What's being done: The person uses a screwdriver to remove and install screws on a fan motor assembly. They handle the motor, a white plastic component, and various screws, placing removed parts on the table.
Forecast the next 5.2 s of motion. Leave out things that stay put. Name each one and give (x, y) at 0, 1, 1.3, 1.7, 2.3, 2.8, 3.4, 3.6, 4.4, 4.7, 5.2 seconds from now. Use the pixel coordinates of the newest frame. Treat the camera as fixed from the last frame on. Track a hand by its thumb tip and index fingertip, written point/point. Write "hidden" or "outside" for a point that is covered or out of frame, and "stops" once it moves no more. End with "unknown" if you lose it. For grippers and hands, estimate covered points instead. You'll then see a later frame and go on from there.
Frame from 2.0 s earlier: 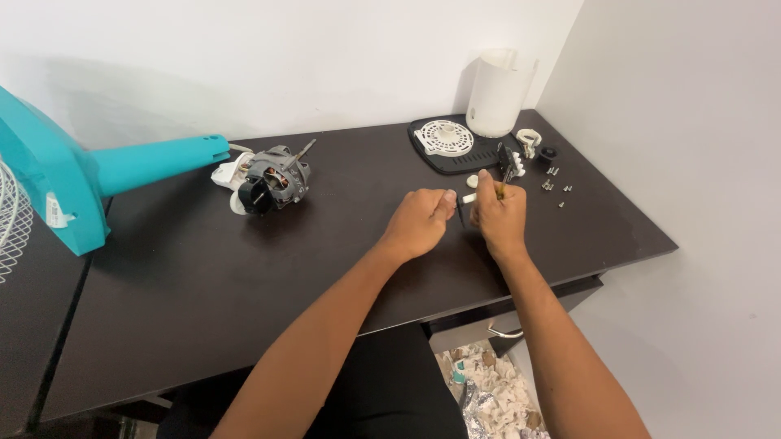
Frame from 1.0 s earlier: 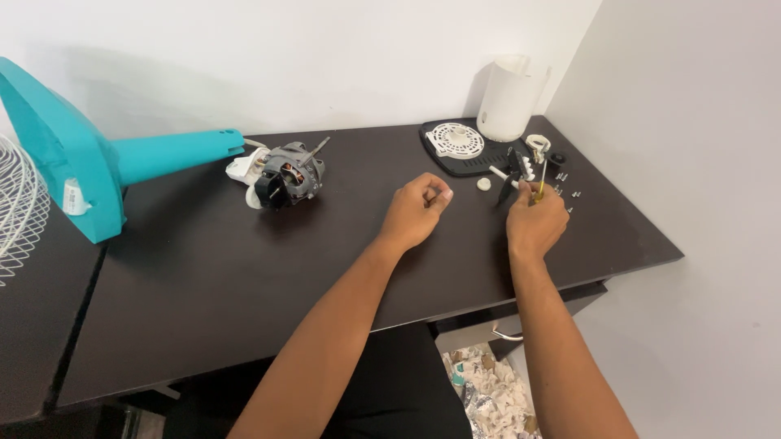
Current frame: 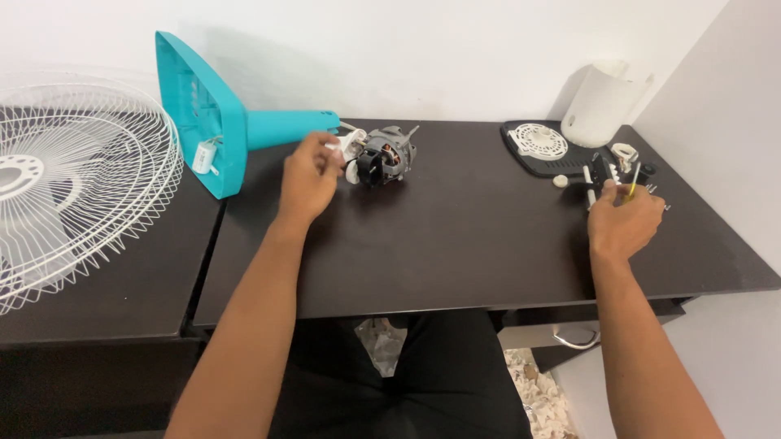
yellow-handled screwdriver: (632, 188) (537, 196) (483, 169) (417, 167) (423, 156) (389, 172) (408, 166) (391, 149) (373, 158) (363, 177) (395, 139)
fan motor assembly with white bracket: (379, 156) (398, 158) (397, 158) (388, 154) (376, 162) (355, 164) (358, 162) (359, 159) (344, 164) (340, 159) (349, 161)
teal fan base: (229, 124) (223, 135) (226, 135) (224, 120) (212, 120) (214, 120) (211, 123) (210, 118) (208, 122) stops
white plastic bolt with black wing nut: (589, 188) (554, 177) stops
left hand: (340, 151)/(336, 141) (377, 166)/(383, 158) (310, 145)/(306, 170) (316, 152)/(298, 147) (342, 146)/(324, 132) (335, 145)/(331, 135) (346, 151)/(325, 132) (382, 184)/(341, 132) (353, 170)/(341, 136) (349, 165)/(330, 135) (340, 163)/(335, 139)
right hand: (608, 183)/(618, 192) (525, 202)/(534, 199) (465, 163)/(473, 157) (398, 157)/(419, 152) (409, 153)/(402, 173) (373, 161)/(376, 197) (388, 154)/(402, 156) (391, 153)/(388, 142) (370, 162)/(364, 160) (373, 168)/(364, 149) (378, 148)/(380, 145)

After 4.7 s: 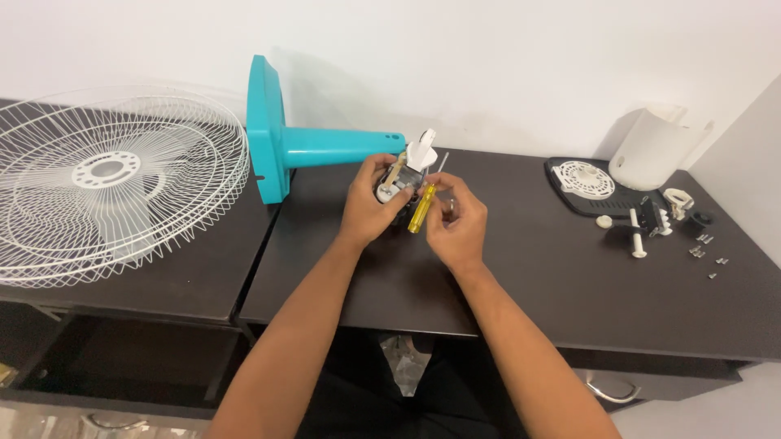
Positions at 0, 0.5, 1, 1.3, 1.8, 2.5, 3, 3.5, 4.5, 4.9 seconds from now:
yellow-handled screwdriver: (423, 204) (460, 171) (453, 133) (440, 145) (436, 147) (429, 145) (427, 145) (420, 148) stops
left hand: (410, 190)/(395, 160) (402, 187)/(400, 164) (382, 186)/(390, 168) (397, 195)/(390, 180) (395, 193)/(397, 176) (390, 195)/(397, 181) (400, 204)/(399, 185) (400, 208)/(401, 186) (407, 217)/(397, 193) (410, 219)/(394, 197)
right hand: (434, 196)/(428, 177) (442, 178)/(445, 175) (434, 141)/(482, 104) (420, 156)/(468, 118) (418, 159)/(457, 115) (414, 161)/(452, 116) (409, 163)/(445, 116) (408, 165)/(431, 120) (412, 160)/(431, 131) (409, 156)/(427, 124)

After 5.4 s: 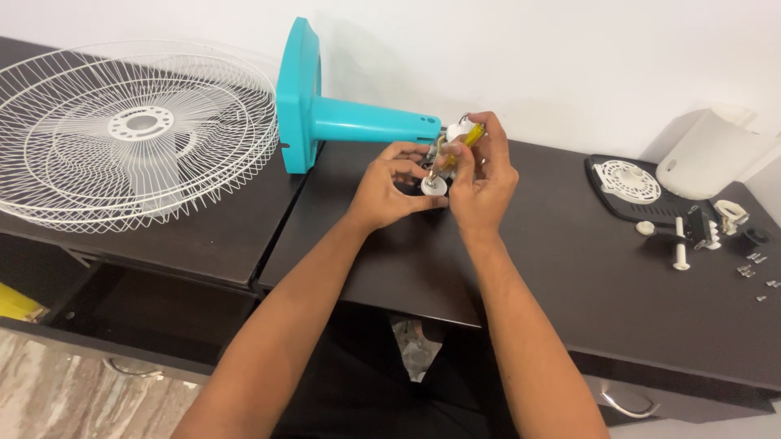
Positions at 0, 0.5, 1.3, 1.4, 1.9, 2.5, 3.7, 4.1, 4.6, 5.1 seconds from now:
yellow-handled screwdriver: (467, 139) (488, 145) (493, 145) (494, 146) (490, 149) (496, 148) (500, 147) (499, 147) (484, 147) (486, 147)
left hand: (443, 204)/(433, 181) (443, 202)/(434, 173) (445, 196)/(432, 169) (445, 195)/(432, 170) (447, 195)/(433, 171) (447, 196)/(432, 161) (447, 189)/(439, 166) (447, 190)/(438, 168) (452, 201)/(434, 165) (451, 199)/(426, 171)
right hand: (460, 139)/(469, 114) (478, 137)/(507, 117) (481, 133)/(512, 118) (482, 133)/(512, 121) (482, 133)/(507, 125) (485, 134)/(514, 123) (488, 135)/(518, 120) (488, 134)/(516, 119) (470, 139)/(504, 113) (476, 139)/(506, 111)

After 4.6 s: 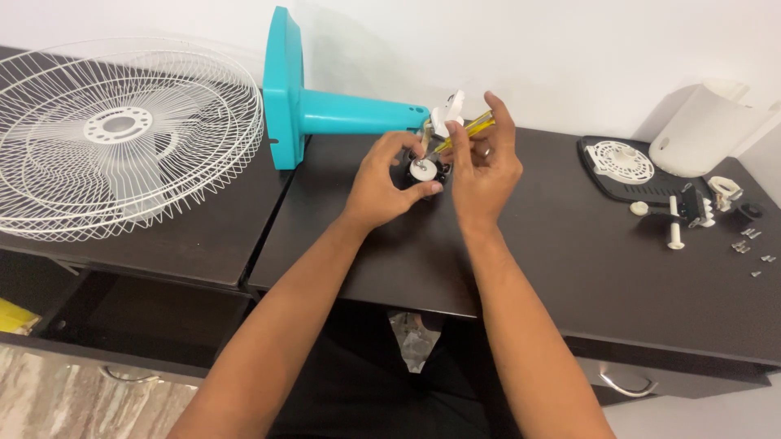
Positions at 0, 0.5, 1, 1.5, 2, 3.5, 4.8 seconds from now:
yellow-handled screwdriver: (469, 130) (470, 130) (475, 126) (467, 126) (458, 122) stops
left hand: (439, 189)/(419, 152) (438, 187)/(411, 158) (440, 193)/(412, 167) (441, 192)/(413, 170) stops
right hand: (454, 123)/(488, 94) (460, 123)/(490, 92) (458, 128)/(497, 84) (455, 129)/(492, 83) (440, 128)/(470, 89) (433, 134)/(475, 84) (439, 133)/(470, 85)

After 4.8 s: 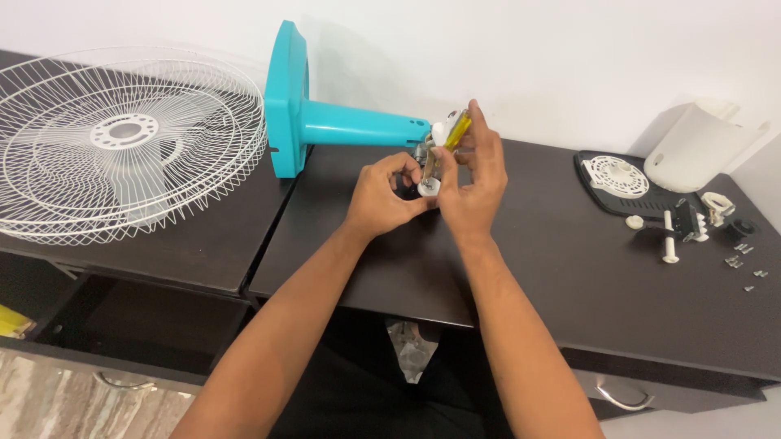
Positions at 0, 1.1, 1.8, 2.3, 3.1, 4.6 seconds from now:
yellow-handled screwdriver: (455, 134) (460, 132) (458, 129) (467, 132) (489, 128) (478, 173)
left hand: (438, 201)/(411, 186) (439, 200)/(410, 185) (440, 203)/(410, 185) (440, 203)/(410, 186) (439, 197)/(410, 181) (441, 198)/(422, 171)
right hand: (441, 147)/(472, 102) (445, 146)/(482, 100) (448, 143)/(478, 101) (450, 144)/(489, 101) (486, 139)/(496, 118) (489, 165)/(497, 158)

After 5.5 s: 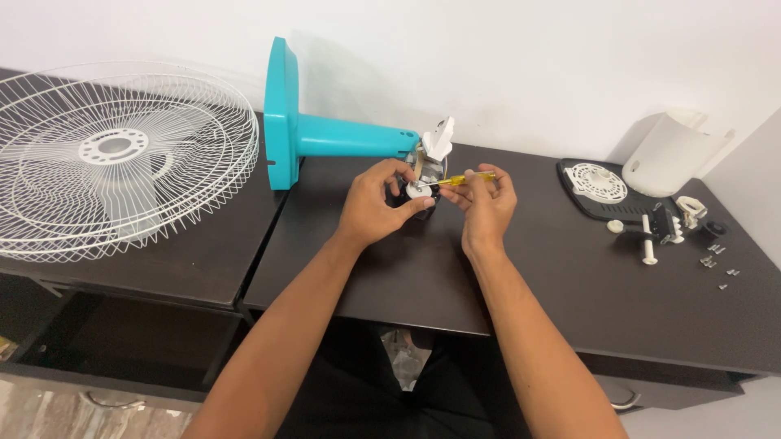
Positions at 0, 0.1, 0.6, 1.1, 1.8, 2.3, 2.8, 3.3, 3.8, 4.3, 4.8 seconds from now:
yellow-handled screwdriver: (461, 180) (461, 180) (459, 180) (458, 184) (457, 184) (457, 184) (456, 183) (454, 183) (466, 165) (463, 163) (462, 147)
left hand: (431, 205)/(413, 181) (426, 196)/(411, 180) (411, 189)/(410, 178) stops
right hand: (471, 171)/(479, 166) (472, 171)/(480, 166) (470, 171)/(476, 167) (470, 175)/(472, 170) (472, 175)/(472, 171) (472, 176)/(474, 170) (471, 175)/(472, 171) (471, 175)/(472, 171) (467, 161)/(496, 141) (464, 160)/(492, 136) (448, 159)/(494, 117)

